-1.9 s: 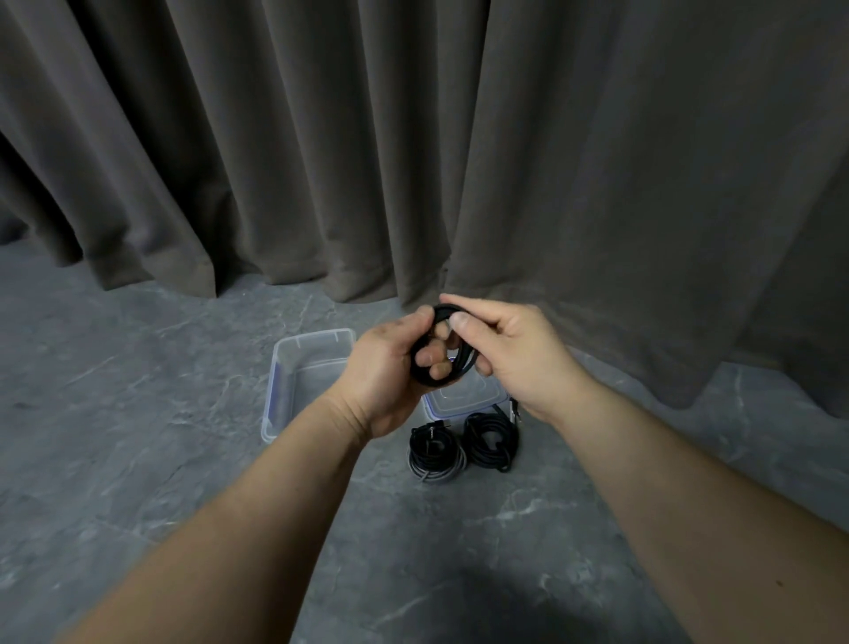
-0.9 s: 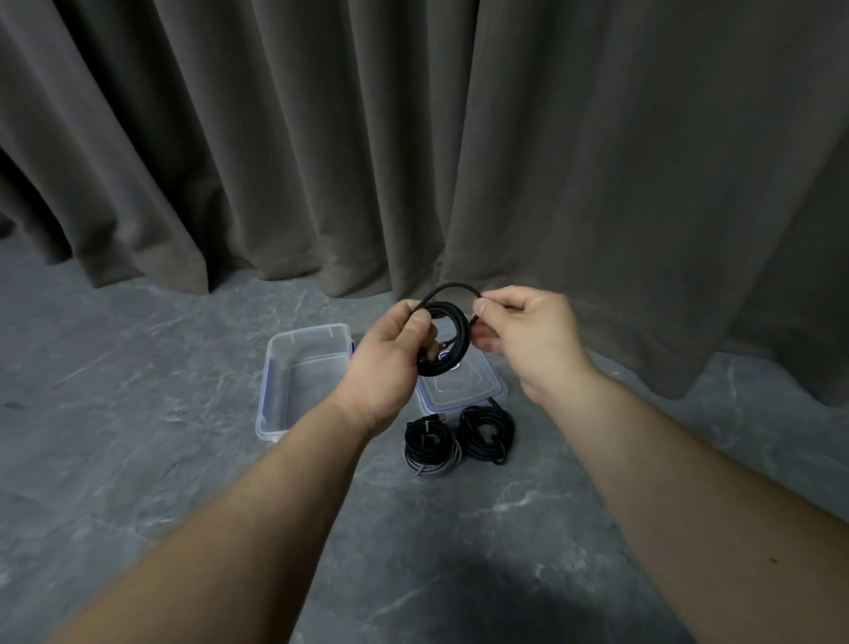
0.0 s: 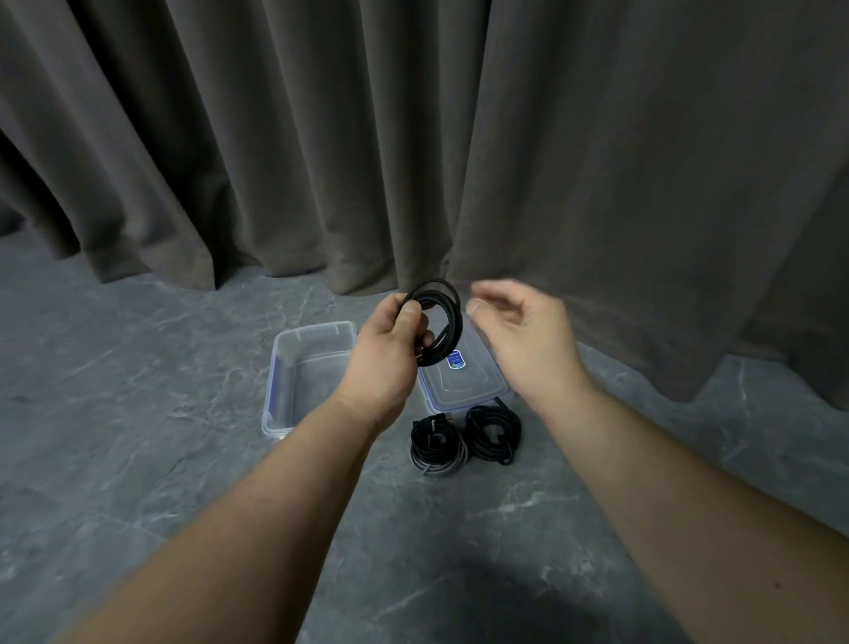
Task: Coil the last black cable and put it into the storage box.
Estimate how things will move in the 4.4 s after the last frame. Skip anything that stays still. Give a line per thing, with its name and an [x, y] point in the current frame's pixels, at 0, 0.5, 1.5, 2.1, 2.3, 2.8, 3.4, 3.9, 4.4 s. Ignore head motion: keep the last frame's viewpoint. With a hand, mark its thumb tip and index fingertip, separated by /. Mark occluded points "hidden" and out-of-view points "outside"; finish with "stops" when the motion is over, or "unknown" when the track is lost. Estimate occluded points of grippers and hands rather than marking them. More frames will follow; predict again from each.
black cable with silver plugs: [432, 325] [436, 310] [410, 334] [424, 323] [438, 324] [437, 325] [446, 342] [435, 329] [425, 327]
left hand: [415, 304]/[429, 312] [423, 304]/[435, 315] [396, 310]/[416, 307] [424, 295]/[431, 302] [440, 297]/[445, 303] [439, 304]/[447, 305] [442, 324]/[437, 322] [427, 316]/[426, 315] [416, 313]/[410, 317]
right hand: [469, 300]/[467, 292] [430, 340]/[438, 325] [448, 317]/[433, 328] [467, 318]/[467, 312] [462, 313]/[464, 309] [447, 331]/[451, 308] [461, 336]/[460, 304] [447, 343]/[445, 319] [457, 318]/[454, 325]

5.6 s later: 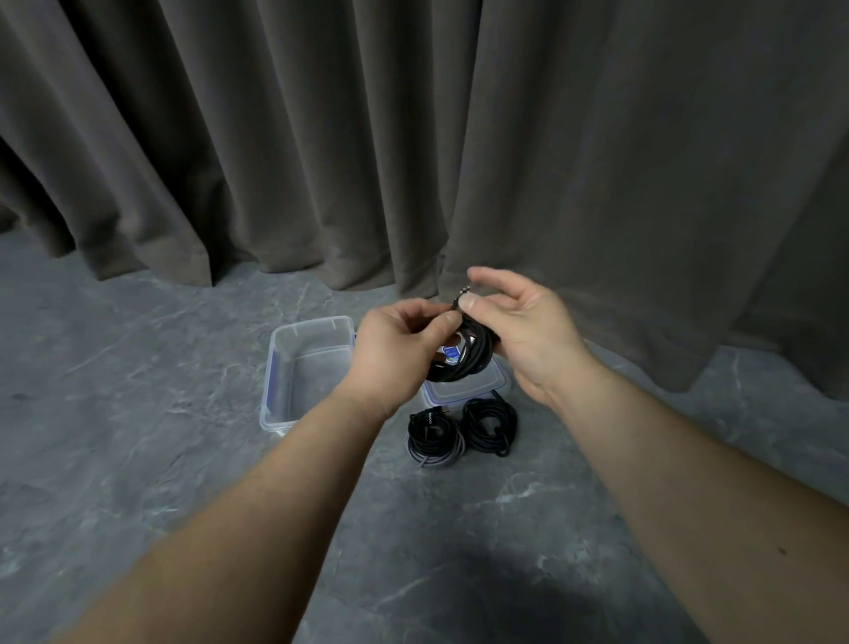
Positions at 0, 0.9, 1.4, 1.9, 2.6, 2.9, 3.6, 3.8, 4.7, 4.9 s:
black cable with silver plugs: [459, 345] [449, 326] [463, 331] [446, 335] [444, 328] [438, 321] [444, 319] [449, 321] [436, 310] [448, 318]
left hand: [454, 314]/[461, 316] [426, 310]/[417, 315] [454, 318]/[433, 321] [429, 314]/[416, 323] [423, 310]/[408, 322] [417, 303]/[401, 313] [419, 297]/[410, 304] [420, 300]/[415, 307] [432, 300]/[416, 295] [449, 315]/[439, 296]
right hand: [455, 295]/[460, 272] [462, 310]/[462, 307] [459, 295]/[470, 311] [461, 334]/[460, 300] [449, 311]/[460, 309] [457, 290]/[477, 291] [452, 306]/[472, 292] [460, 310]/[470, 291] [433, 291]/[432, 273] [443, 297]/[445, 278]

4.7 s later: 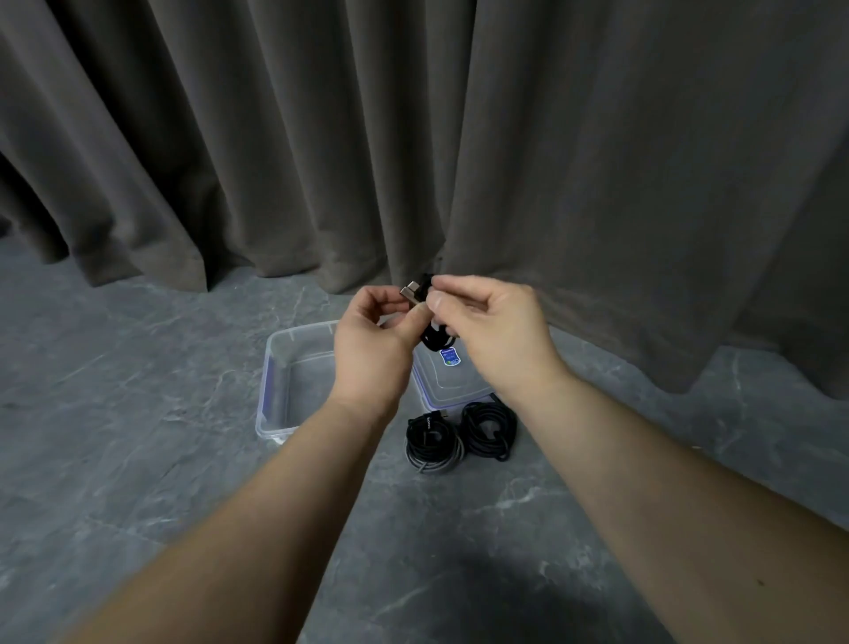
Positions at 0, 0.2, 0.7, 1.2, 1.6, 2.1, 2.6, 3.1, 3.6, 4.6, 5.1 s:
black cable with silver plugs: [432, 315] [445, 323] [442, 314] [451, 303] [451, 312] [446, 307] [443, 310] [427, 316] [423, 329] [367, 352] [317, 351]
left hand: [428, 305]/[411, 300] [446, 319]/[435, 300] [437, 309]/[433, 305] [430, 304]/[431, 307] [435, 311]/[430, 314] [429, 314]/[426, 312] [434, 312]/[434, 312] [402, 306]/[401, 306] [393, 308]/[393, 316] [350, 342]/[338, 310] [294, 343]/[295, 319]
right hand: [429, 296]/[428, 277] [440, 301]/[441, 282] [449, 301]/[439, 284] [444, 306]/[445, 297] [442, 300]/[442, 302] [431, 303]/[437, 310] [435, 317]/[429, 319] [442, 311]/[435, 301] [442, 330]/[448, 312] [385, 356]/[387, 343] [333, 351]/[336, 338]

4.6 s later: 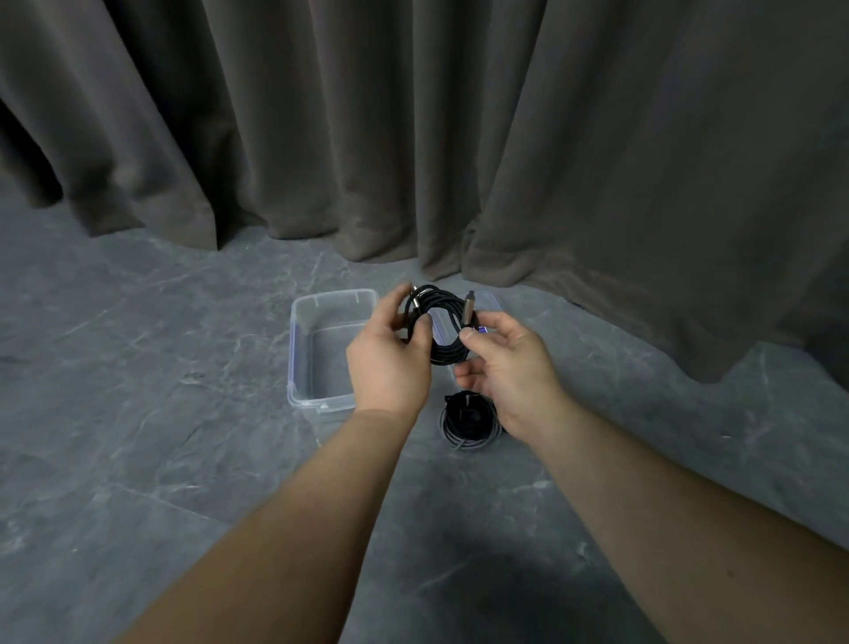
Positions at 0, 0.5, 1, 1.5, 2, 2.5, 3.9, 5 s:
black cable with silver plugs: [439, 324] [393, 320] [457, 332] [494, 369] [518, 405] [519, 407] [487, 321] [336, 327]
coiled black cable: [522, 414] [522, 414] [522, 414] [522, 414] [522, 414] [529, 419] [488, 330] [333, 335]
left hand: [423, 312]/[409, 277] [358, 309]/[356, 284] [441, 336]/[436, 315] [476, 373]/[488, 365] [518, 409]/[520, 396] [520, 417]/[515, 394] [495, 329]/[485, 316] [323, 328]/[324, 331]
right hand: [458, 329]/[460, 316] [401, 321]/[403, 307] [470, 342]/[470, 324] [516, 375]/[515, 362] [549, 401]/[544, 394] [546, 405]/[548, 397] [514, 322]/[520, 308] [349, 317]/[342, 308]

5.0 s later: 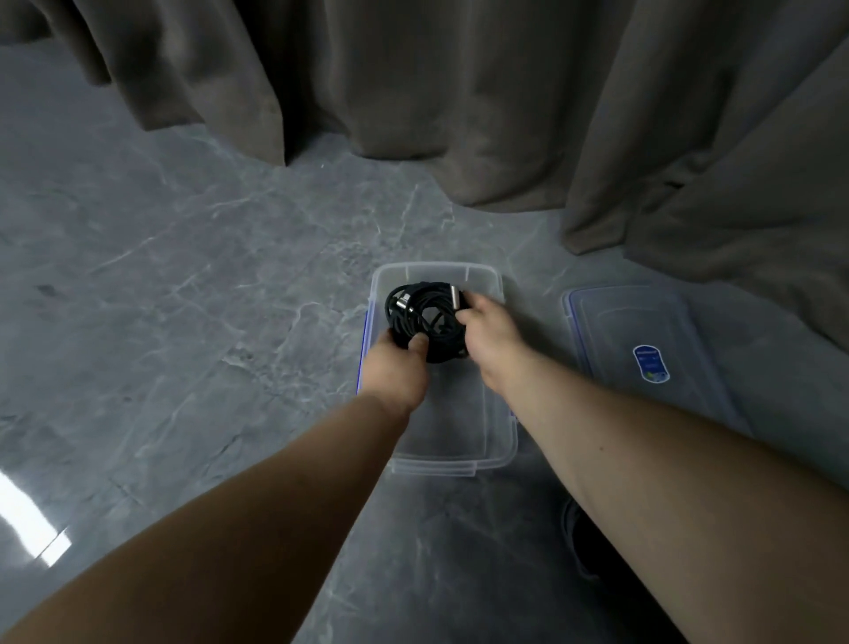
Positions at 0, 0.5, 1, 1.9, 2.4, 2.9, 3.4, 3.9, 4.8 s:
black cable with silver plugs: [430, 315] [452, 323] [446, 313] stops
coiled black cable: [424, 327] [443, 334] [436, 324] [430, 319] [434, 327] stops
black and grey cable bundle: [586, 542] [586, 542] [586, 542] [586, 542] [586, 542] [607, 522] [642, 490] [454, 370] [446, 405]
left hand: [415, 334]/[415, 331] [438, 336]/[404, 341] [428, 348]/[410, 321] [429, 330]/[418, 296] [627, 416]/[593, 353] [597, 529]/[556, 495] [631, 495]/[617, 450] [427, 359]/[427, 338] [419, 400]/[441, 386]
right hand: [454, 314]/[444, 293] [459, 332]/[480, 297] [451, 321]/[484, 292] [445, 325]/[470, 278] [623, 397]/[646, 333] [629, 529]/[629, 481] [664, 492]/[652, 433] [467, 370]/[472, 338] [472, 396]/[467, 384]

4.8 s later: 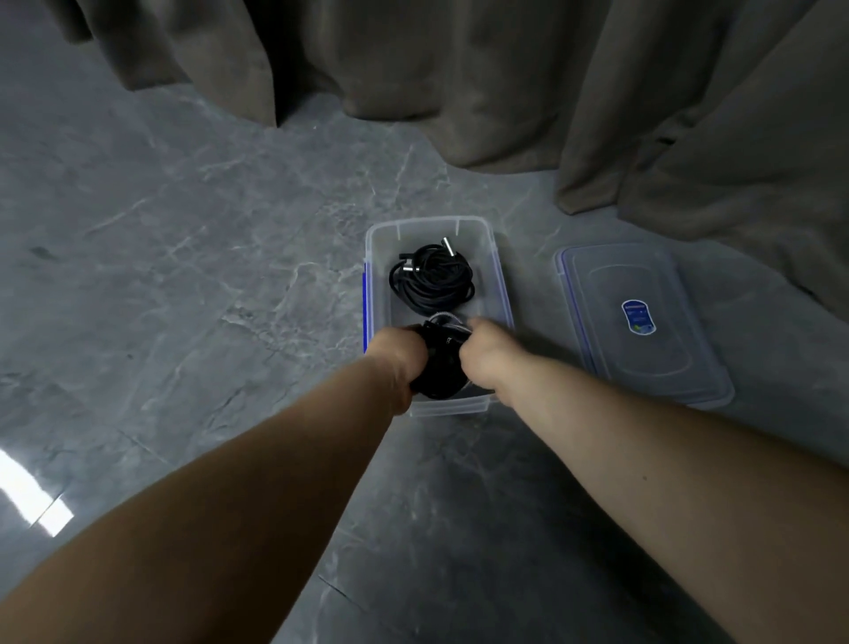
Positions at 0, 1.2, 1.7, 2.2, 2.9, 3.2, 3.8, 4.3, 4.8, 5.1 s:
clear lid with blue label: [639, 320] [639, 320] [639, 320] [639, 322] [611, 261] [480, 256] [434, 299] [443, 305] [444, 278] [446, 273]
left hand: [416, 351]/[436, 338] [430, 363]/[410, 307] [548, 361]/[529, 281] [645, 392]/[597, 322] [612, 320]/[557, 262] [476, 326]/[421, 267] [421, 371]/[370, 318] [424, 379]/[376, 320] [431, 330]/[409, 275] [453, 323]/[438, 277]
right hand: [467, 346]/[462, 337] [457, 368]/[464, 308] [534, 365]/[544, 290] [674, 385]/[715, 329] [625, 348]/[673, 292] [501, 344]/[549, 276] [452, 385]/[494, 314] [462, 394]/[501, 325] [482, 316]/[504, 281] [502, 308]/[544, 283]

